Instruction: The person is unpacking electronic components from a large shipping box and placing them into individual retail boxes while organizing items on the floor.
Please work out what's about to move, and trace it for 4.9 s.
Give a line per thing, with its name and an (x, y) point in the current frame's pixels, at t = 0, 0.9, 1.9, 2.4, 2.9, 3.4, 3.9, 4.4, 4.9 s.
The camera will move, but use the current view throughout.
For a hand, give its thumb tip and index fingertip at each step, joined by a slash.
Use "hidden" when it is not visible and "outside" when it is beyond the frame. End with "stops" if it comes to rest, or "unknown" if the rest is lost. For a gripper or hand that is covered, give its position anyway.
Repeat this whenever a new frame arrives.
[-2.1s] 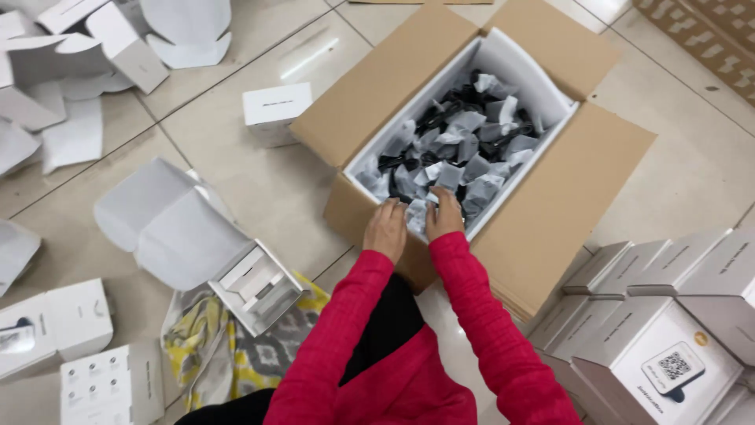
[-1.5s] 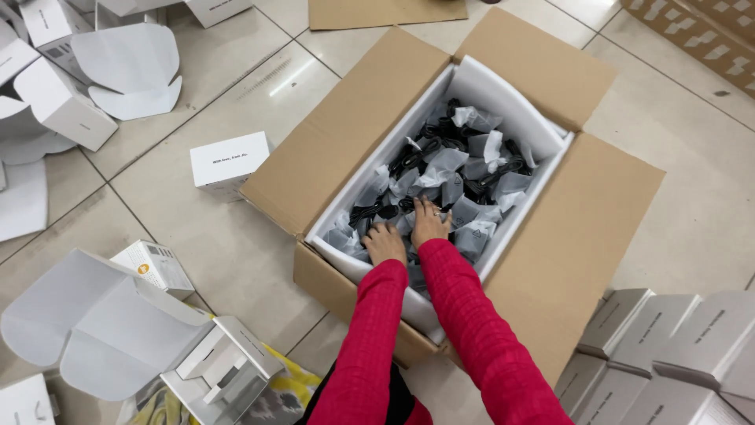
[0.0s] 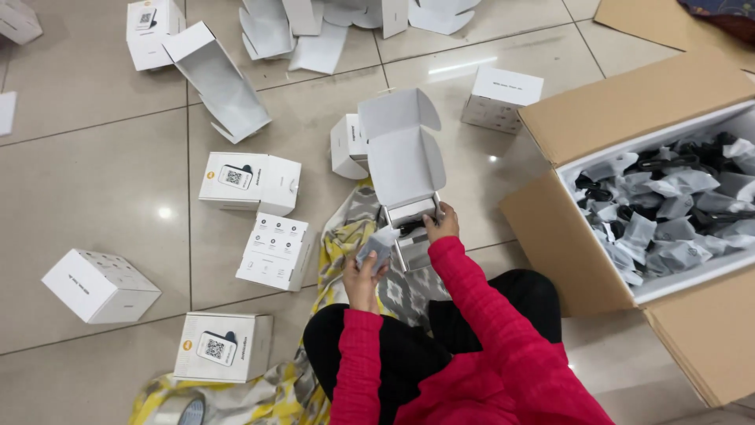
white retail box: (409, 207) (409, 207) (390, 207) (389, 207) (391, 206) (397, 197) (393, 197) (392, 198) (398, 201)
coiled black cable: (415, 224) (387, 203) (387, 203) (387, 203) (387, 203) (387, 203) hidden hidden hidden
plastic-wrapped power adapter: (377, 247) (405, 245) (395, 227) (397, 232) (396, 228) hidden hidden hidden hidden
left hand: (370, 250)/(365, 247) (410, 260)/(391, 230) (397, 233)/(396, 230) (393, 230)/(381, 235) (389, 254)/(375, 247) (385, 215)/(370, 221) (381, 214)/(370, 223) (381, 213)/(367, 221) (405, 236)/(379, 197)
right hand: (422, 217)/(438, 205) (408, 241)/(407, 230) (418, 248)/(412, 228) (415, 251)/(411, 233) (423, 247)/(428, 222) (419, 216)/(437, 205) (418, 207)/(431, 201) (421, 203)/(440, 191) (424, 221)/(425, 222)

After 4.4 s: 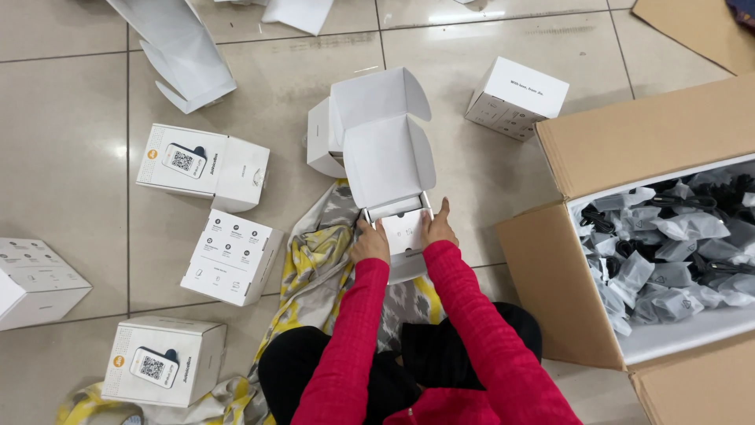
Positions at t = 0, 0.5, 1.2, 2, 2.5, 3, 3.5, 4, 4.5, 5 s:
white retail box: (394, 210) (399, 212) (410, 201) (406, 213) (410, 219) (403, 226) (398, 232) (400, 230) (395, 183) (455, 219)
left hand: (380, 222)/(362, 228) (405, 254)/(380, 210) (381, 225)/(382, 200) (376, 210)/(372, 201) (377, 231)/(366, 211) (390, 228)/(373, 205) (394, 263)/(378, 247) (395, 258)/(368, 241) (381, 176)/(345, 177) (428, 251)/(413, 213)
right hand: (425, 213)/(448, 199) (425, 227)/(425, 225) (418, 245)/(443, 204) (432, 206)/(431, 206) (443, 240)/(439, 233) (416, 224)/(443, 200) (415, 250)/(419, 256) (412, 253)/(418, 245) (403, 178)/(436, 183) (475, 249)/(498, 236)

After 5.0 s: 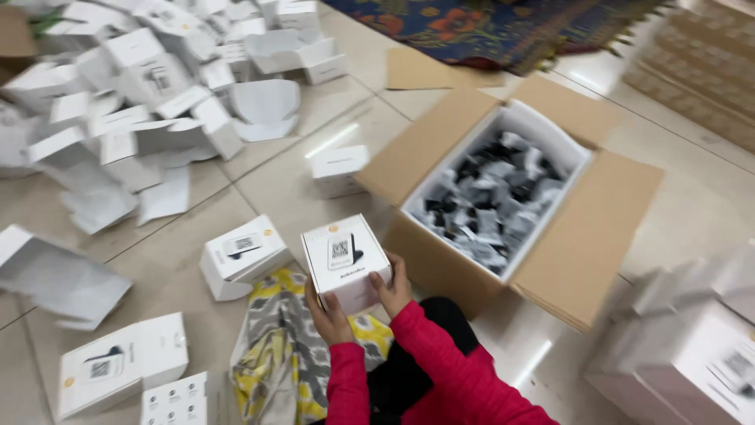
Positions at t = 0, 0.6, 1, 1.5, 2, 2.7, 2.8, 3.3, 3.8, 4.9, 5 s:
white retail box: (347, 262) outside outside hidden hidden hidden hidden hidden hidden hidden hidden
white retail box: (245, 256) (245, 256) (245, 256) (245, 256) (245, 256) (307, 323) (303, 331) (301, 326) (305, 332) (319, 322) (311, 311)
left hand: (329, 292)/(310, 276) (700, 333)/(678, 279) (706, 389)/(673, 338) (441, 309)/(438, 298) (248, 304)/(244, 324) (348, 341)/(350, 340) (344, 346)/(352, 345) (325, 334)/(338, 327) (323, 320)/(337, 318) (345, 332)/(363, 324) (326, 304)/(349, 303)
right hand: (371, 272)/(384, 254) outside (738, 421)/outside (453, 333)/(455, 317) (300, 280)/(323, 253) (325, 278)/(327, 260) (336, 297)/(329, 291) (343, 305)/(332, 309) (334, 347)/(343, 307) (341, 306)/(332, 296) (343, 306)/(335, 298)

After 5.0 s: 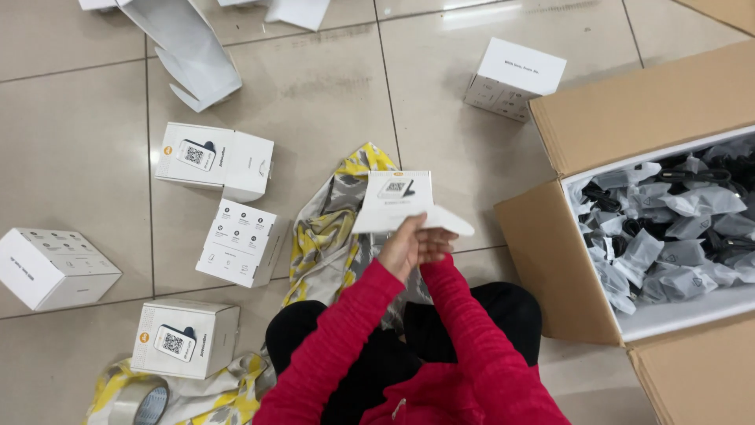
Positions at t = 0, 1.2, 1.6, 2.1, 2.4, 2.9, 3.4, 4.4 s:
white retail box: (399, 207) (397, 189) (397, 181) (384, 190) stops
coiled black cable: hidden hidden hidden hidden (580, 183) (563, 200) (431, 200) (386, 191)
plastic-wrapped power adapter: hidden hidden hidden hidden hidden (581, 231) (602, 224) (371, 225)
left hand: (420, 213)/(441, 225) (397, 197)/(397, 197) (400, 241)/(402, 221) (512, 231)/(516, 212) (569, 203)/(570, 189) (557, 230)/(552, 229) (430, 207)/(425, 195) (380, 230)/(371, 221)
right hand: (426, 217)/(421, 204) (415, 249)/(428, 221) (411, 243)/(411, 219) (525, 232)/(551, 208) (586, 248)/(611, 238) (569, 239)/(592, 231) (585, 225)/(606, 224) (380, 230)/(382, 207)

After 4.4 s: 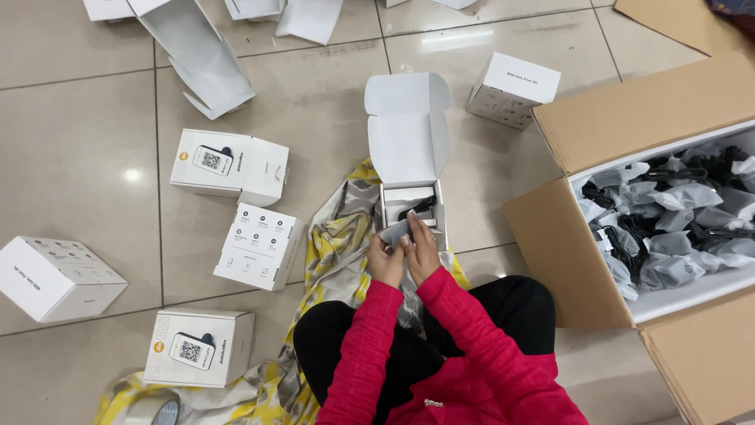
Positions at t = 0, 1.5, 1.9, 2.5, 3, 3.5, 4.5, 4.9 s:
white retail box: (410, 195) (415, 194) (418, 195) (426, 188) (422, 186) (422, 190) (419, 185) (425, 188)
plastic-wrapped power adapter: (395, 234) (415, 216) (415, 215) (424, 206) (422, 198) (422, 198) hidden hidden
left hand: (402, 238)/(392, 230) (414, 219)/(409, 225) (412, 215)/(410, 220) (411, 225)/(390, 198) (405, 212)/(400, 205) (407, 213)/(395, 204) (405, 196)/(403, 168) (458, 203)/(448, 192)
right hand: (407, 239)/(409, 216) (431, 229)/(430, 201) (428, 231)/(424, 200) (436, 223)/(438, 193) (445, 220)/(460, 195) (445, 229)/(459, 199) (434, 231)/(464, 195) (432, 225)/(468, 197)

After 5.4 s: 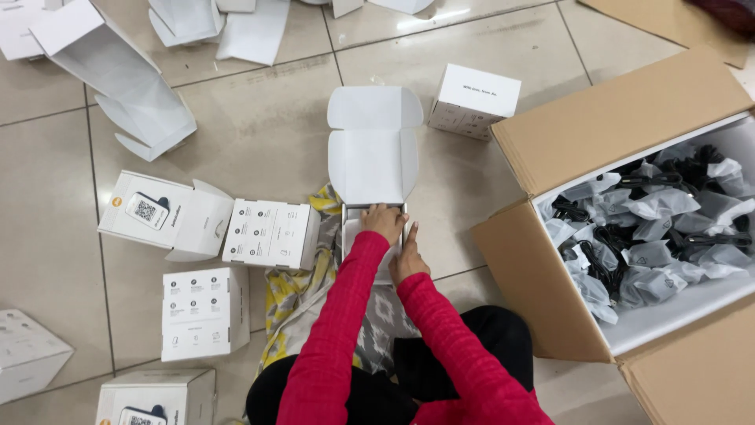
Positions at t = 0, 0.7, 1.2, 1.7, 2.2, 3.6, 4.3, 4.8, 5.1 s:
white retail box: (374, 210) (378, 208) (379, 206) (383, 204) (380, 210) (392, 242) (404, 238) (410, 239) (409, 247)
left hand: (408, 213)/(400, 213) (411, 207)/(403, 209) (412, 199)/(404, 205) (401, 212)/(400, 205) (362, 239)/(343, 214) (362, 236)/(357, 227) (374, 237)/(376, 229) (378, 250)/(378, 240) (387, 244)/(370, 219)
right hand: (397, 259)/(421, 224) (389, 260)/(427, 225) (381, 259)/(424, 222) (396, 254)/(415, 215) (406, 244)/(421, 208) (429, 222)/(429, 219) (429, 264)/(437, 247) (418, 270)/(435, 244) (411, 284)/(432, 254)

